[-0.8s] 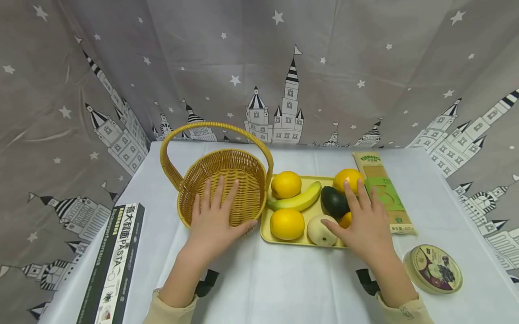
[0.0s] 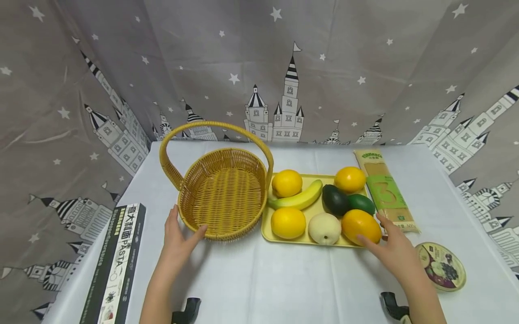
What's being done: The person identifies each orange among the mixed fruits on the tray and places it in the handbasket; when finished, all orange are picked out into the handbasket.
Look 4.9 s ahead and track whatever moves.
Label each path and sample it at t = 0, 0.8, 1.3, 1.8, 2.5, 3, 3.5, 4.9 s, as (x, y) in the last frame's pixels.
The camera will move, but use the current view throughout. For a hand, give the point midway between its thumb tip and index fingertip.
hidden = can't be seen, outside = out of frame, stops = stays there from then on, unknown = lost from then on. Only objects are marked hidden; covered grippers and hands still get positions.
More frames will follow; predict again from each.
orange: (361, 227) (361, 229) (352, 217) (288, 208) (225, 211) (222, 219) (225, 218) (228, 215)
right hand: (357, 224) (356, 227) (346, 215) (280, 207) (218, 207) (214, 217) (215, 214) (346, 168)

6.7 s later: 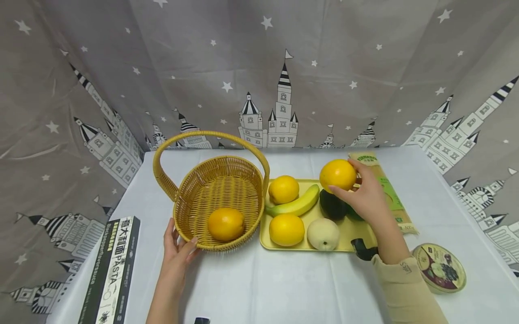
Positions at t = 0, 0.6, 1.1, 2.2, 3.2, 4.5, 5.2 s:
orange: (338, 176) (299, 193) (241, 208) (190, 212) (199, 216) stops
right hand: (328, 171) (288, 192) (229, 206) (179, 211) (194, 202) (271, 211) (275, 224)

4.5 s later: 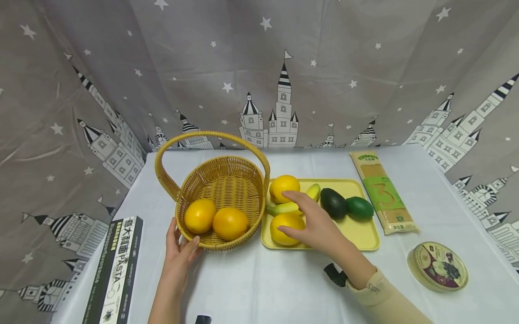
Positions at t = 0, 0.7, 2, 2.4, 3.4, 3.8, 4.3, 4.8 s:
yellow lemon-like citrus: (287, 229) (288, 230) (284, 225) (265, 212) (229, 189) stops
right hand: (271, 210) (276, 223) (269, 223) (251, 211) (218, 185) (219, 187) (219, 192) (218, 191)

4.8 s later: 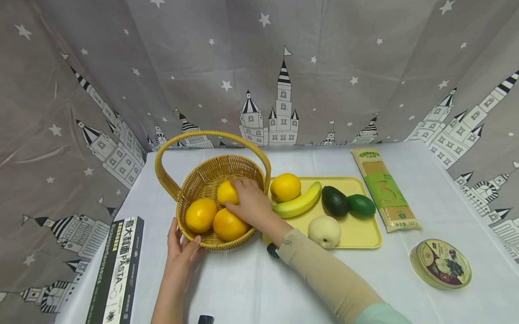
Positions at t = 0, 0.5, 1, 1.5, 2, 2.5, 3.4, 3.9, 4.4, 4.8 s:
yellow lemon-like citrus: (285, 187) (285, 187) (285, 187) (285, 187) (285, 187) (285, 187) (283, 187) (286, 186) (290, 188) (285, 202)
right hand: (219, 191) (216, 188) (218, 190) (240, 189) (280, 170) (279, 173) (272, 184) (275, 184) (279, 186) (272, 199)

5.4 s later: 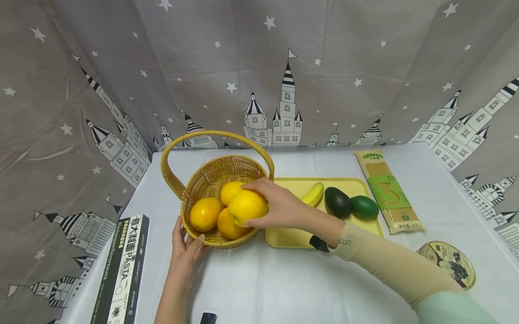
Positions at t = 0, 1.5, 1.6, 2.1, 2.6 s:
yellow lemon-like citrus: (247, 208) (202, 182) (203, 184) (208, 183) (213, 185)
right hand: (234, 205) (192, 180) (193, 181) (194, 181) (203, 188)

